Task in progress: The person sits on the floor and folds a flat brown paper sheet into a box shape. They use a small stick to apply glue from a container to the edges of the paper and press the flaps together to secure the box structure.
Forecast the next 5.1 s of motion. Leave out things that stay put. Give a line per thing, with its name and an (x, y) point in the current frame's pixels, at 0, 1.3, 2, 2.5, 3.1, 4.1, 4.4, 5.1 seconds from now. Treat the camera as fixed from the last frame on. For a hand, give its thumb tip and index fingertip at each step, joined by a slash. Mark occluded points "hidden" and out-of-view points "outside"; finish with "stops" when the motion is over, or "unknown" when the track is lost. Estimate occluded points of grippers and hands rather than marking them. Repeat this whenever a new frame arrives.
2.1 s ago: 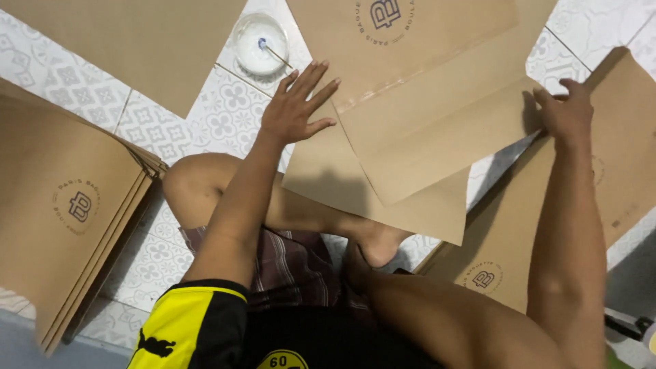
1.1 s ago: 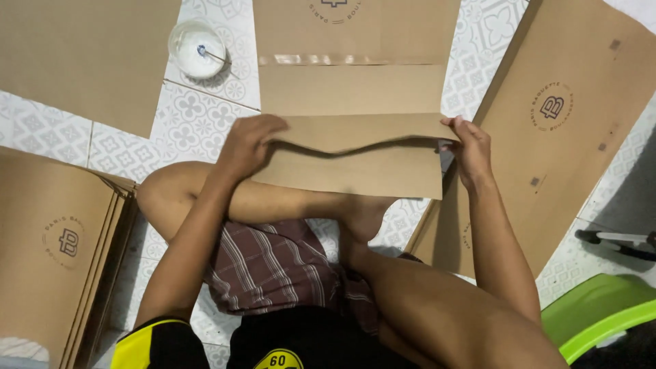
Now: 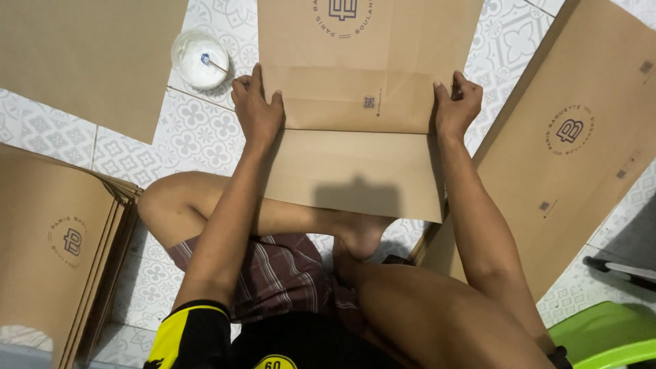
left hand: (276, 93)/(256, 64) (267, 75)/(260, 62) (268, 72)/(260, 65) (268, 73)/(258, 63) (265, 69)/(261, 62) (336, 96)/(336, 71) stops
right hand: (439, 82)/(458, 72) (453, 77)/(459, 72) (453, 79)/(458, 73) (452, 79)/(459, 72) (454, 74)/(459, 70) (452, 73)/(456, 70) (450, 72)/(464, 66) (373, 97)/(377, 71)

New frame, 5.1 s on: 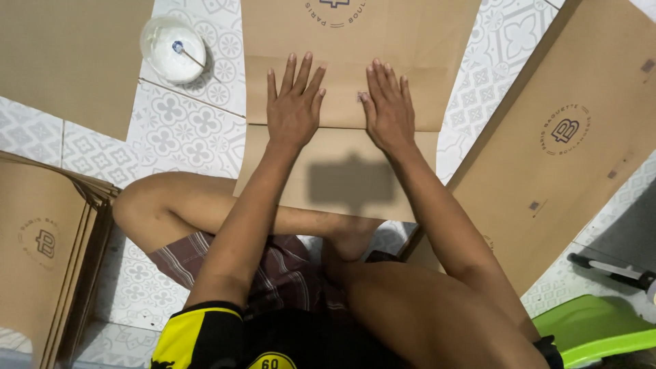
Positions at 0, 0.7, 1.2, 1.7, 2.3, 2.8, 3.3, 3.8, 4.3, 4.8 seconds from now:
brown paper bag sheet with logo: (352, 51) (353, 39) (355, 38) (356, 38) (356, 34) (355, 41) (363, 35) (392, 19) (383, 22) (376, 28)
left hand: (322, 91)/(325, 64) (319, 89)/(316, 58) (281, 82)/(260, 50) (365, 94)/(367, 60) (345, 93)/(342, 56) (264, 88)/(249, 56) (292, 111)/(287, 75) (303, 29)/outside outside (350, 129)/(352, 95)
right hand: (365, 95)/(369, 66) (405, 72)/(427, 51) (405, 70)/(425, 57) (405, 67)/(427, 59) (362, 97)/(386, 51) (421, 78)/(446, 44) (378, 97)/(396, 52) (385, 105)/(407, 61) (351, 161)/(366, 110) (360, 127)/(363, 85)

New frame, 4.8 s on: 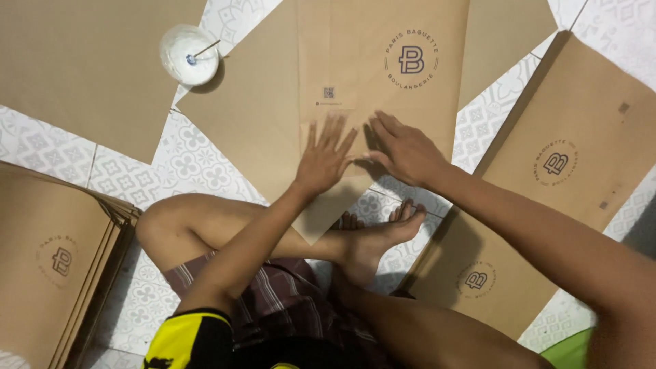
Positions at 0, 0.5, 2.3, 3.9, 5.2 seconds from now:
brown paper bag sheet with logo: (381, 72) (380, 62) (382, 70) (370, 75) outside
left hand: (357, 158)/(358, 128) (355, 156)/(359, 129) (353, 162)/(356, 135) (311, 174)/(289, 149) outside
right hand: (367, 156)/(370, 120) (330, 45)/(351, 9) unknown

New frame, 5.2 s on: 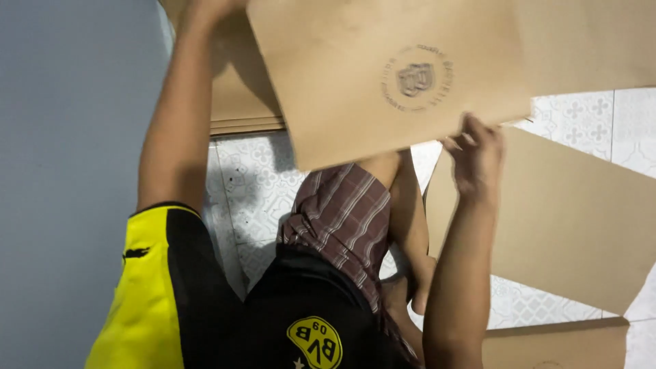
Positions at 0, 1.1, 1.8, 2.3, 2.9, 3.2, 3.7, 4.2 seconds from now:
brown paper bag sheet with logo: (390, 67) (258, 49) (297, 69) stops
plain brown paper sheet: (559, 215) (559, 215) (559, 215) (538, 240) (553, 248) (561, 246) (578, 251) (584, 255)
left hand: (272, 2)/(272, 0) (308, 96)/(317, 81) (458, 197)/(461, 184) (474, 215)/(481, 207) (456, 194)/(461, 174) (462, 200)/(466, 178) (469, 199)/(472, 176) (482, 194)/(490, 179)
right hand: (467, 118)/(471, 114) (444, 183)/(454, 179) (456, 227)/(459, 234) (512, 279)/(533, 273) (503, 297)/(518, 300) (510, 299)/(526, 301) (520, 297)/(535, 300) (520, 301)/(533, 304)

